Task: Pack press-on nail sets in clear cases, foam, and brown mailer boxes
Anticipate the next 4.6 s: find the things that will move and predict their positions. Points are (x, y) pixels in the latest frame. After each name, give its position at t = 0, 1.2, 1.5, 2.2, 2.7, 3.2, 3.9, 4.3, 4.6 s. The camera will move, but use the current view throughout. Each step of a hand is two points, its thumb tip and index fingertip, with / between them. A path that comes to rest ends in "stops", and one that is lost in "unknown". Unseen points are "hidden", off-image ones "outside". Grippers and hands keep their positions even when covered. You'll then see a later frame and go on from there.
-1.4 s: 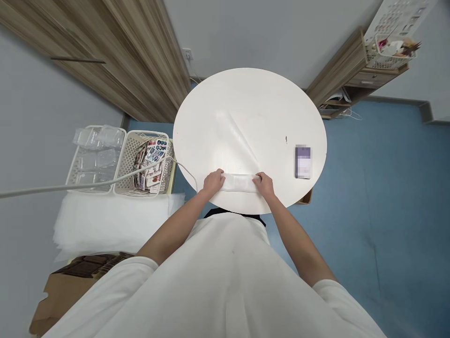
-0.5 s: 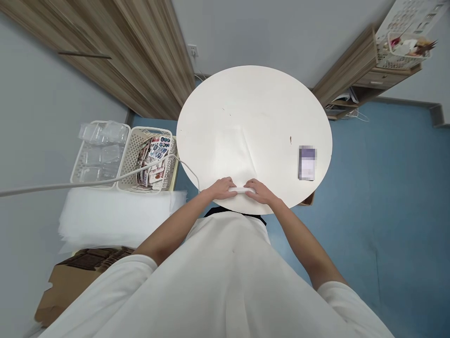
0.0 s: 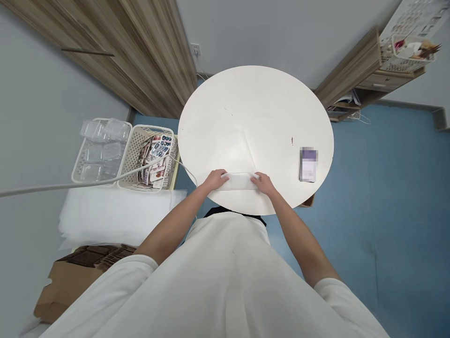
white foam-wrapped nail case: (239, 178) (247, 177) (248, 179) (247, 167) (248, 168) (245, 173) (244, 165) (243, 165) (247, 165)
left hand: (228, 178)/(228, 178) (242, 187)/(247, 173) (242, 187)/(246, 175) (232, 165)/(229, 167) (229, 166)/(228, 155) (241, 181)/(244, 170) (232, 162)/(227, 168) (230, 162)/(227, 157) (244, 172)/(248, 166)
right hand: (252, 179)/(252, 180) (253, 190)/(251, 179) (254, 190)/(252, 180) (261, 166)/(263, 172) (264, 172)/(269, 163) (249, 183)/(249, 173) (257, 164)/(256, 168) (257, 165)/(258, 165) (259, 167)/(267, 160)

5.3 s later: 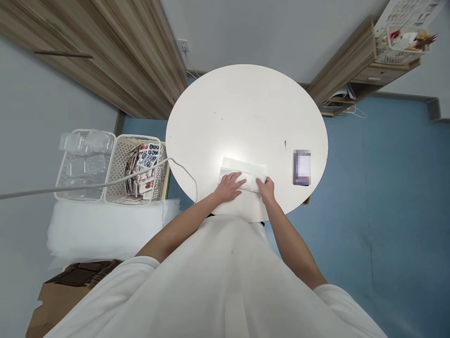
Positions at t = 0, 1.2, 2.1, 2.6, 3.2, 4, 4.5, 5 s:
white foam-wrapped nail case: (246, 177) (238, 179) (236, 180) (241, 176) (241, 176) (244, 184) (244, 181) (245, 177)
left hand: (241, 192)/(246, 181) (230, 191)/(239, 184) (231, 185)/(229, 185) (243, 189)/(244, 190) (243, 191)/(245, 182) (245, 195)/(247, 185) (243, 186)/(240, 183) (240, 179)/(234, 176)
right hand: (258, 179)/(260, 179) (246, 188)/(243, 177) (245, 189)/(247, 174) (244, 188)/(242, 180) (247, 188)/(247, 178) (246, 199)/(242, 186) (247, 183)/(249, 187) (249, 189)/(248, 179)

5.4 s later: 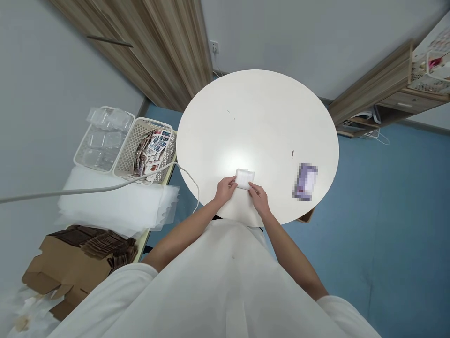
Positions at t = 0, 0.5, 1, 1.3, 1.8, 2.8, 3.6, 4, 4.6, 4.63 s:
white foam-wrapped nail case: (244, 178) (241, 177) (209, 162) (195, 152) (189, 145) stops
left hand: (236, 185)/(237, 177) (234, 180)/(233, 177) (202, 168)/(203, 165) (188, 160)/(189, 154) (183, 157)/(184, 148) (180, 167)/(177, 157) (142, 222)/(143, 215) (126, 235)/(127, 227) (105, 257)/(98, 253) (108, 257)/(103, 253)
right hand: (252, 189)/(250, 183) (247, 185)/(246, 182) (216, 172)/(215, 168) (200, 164)/(201, 158) (195, 158)/(197, 151) (202, 164)/(205, 154) (173, 195)/(174, 191) (146, 217)/(150, 213) (105, 259)/(99, 251) (104, 261)/(98, 255)

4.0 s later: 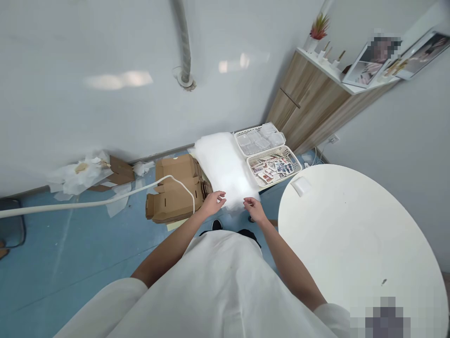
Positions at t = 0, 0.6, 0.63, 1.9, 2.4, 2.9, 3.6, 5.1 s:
brown cardboard mailer box: (174, 188) (174, 188) (174, 188) (176, 187) (175, 187) (179, 182) (211, 184) (332, 256)
left hand: (226, 201)/(226, 196) (201, 199)/(197, 192) (201, 200)/(198, 194) (194, 213)/(194, 209) (188, 202)/(191, 204) (195, 205)/(199, 205) (192, 203)/(185, 196) (303, 239)/(304, 229)
right hand: (245, 204)/(243, 201) (205, 201)/(205, 193) (203, 202)/(201, 194) (203, 217)/(199, 210) (205, 221)/(200, 214) (207, 194)/(214, 181) (236, 192)/(237, 185) (341, 305)/(344, 297)

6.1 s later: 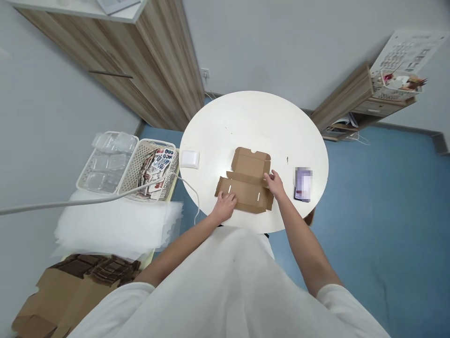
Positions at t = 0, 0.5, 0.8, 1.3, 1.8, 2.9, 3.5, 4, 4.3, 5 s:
brown cardboard mailer box: (247, 181) (247, 179) (243, 186) (243, 192) (240, 191) (240, 193) (244, 192) (250, 192) (249, 191) (253, 194)
left hand: (230, 205)/(240, 199) (235, 203)/(240, 185) (233, 208)/(240, 185) (233, 213)/(241, 190) (216, 207)/(212, 192) (219, 201)/(219, 198) (232, 219)/(232, 189) (238, 218)/(237, 189) (240, 219)/(238, 189) (242, 223)/(238, 192)
right hand: (266, 174)/(270, 170) (265, 177)/(263, 178) (262, 187)/(260, 188) (247, 216)/(251, 193) (248, 216)/(251, 192) (239, 225)/(245, 196) (247, 221)/(250, 194) (270, 211)/(279, 204) (265, 208)/(269, 201) (264, 211)/(268, 205)

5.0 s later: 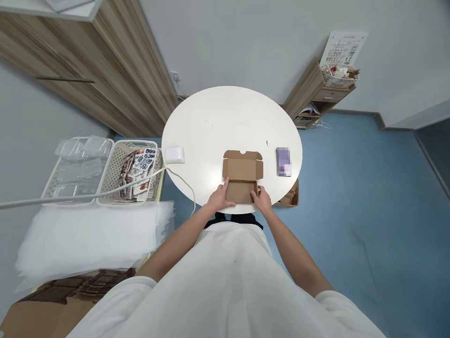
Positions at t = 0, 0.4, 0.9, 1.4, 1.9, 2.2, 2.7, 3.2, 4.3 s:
white foam-wrapped nail case: (174, 155) (174, 155) (174, 155) (174, 155) (174, 155) (174, 155) (175, 154) (183, 162) (248, 164)
brown cardboard mailer box: (242, 178) (241, 178) (247, 161) (246, 160) (248, 157) stops
left hand: (236, 206)/(228, 179) (230, 196)/(221, 190) (235, 186)/(232, 177) (236, 188)/(230, 173) (220, 188)/(214, 178) (186, 178)/(178, 171) (179, 162)/(169, 156) (178, 165)/(177, 162) (243, 173)/(241, 164)
right hand: (254, 192)/(257, 187) (257, 192)/(257, 189) (258, 184)/(258, 176) (256, 185)/(258, 174) (256, 187)/(263, 174) (216, 182)/(217, 175) (186, 153)/(190, 154) (191, 163)/(194, 162) (255, 169)/(255, 165)

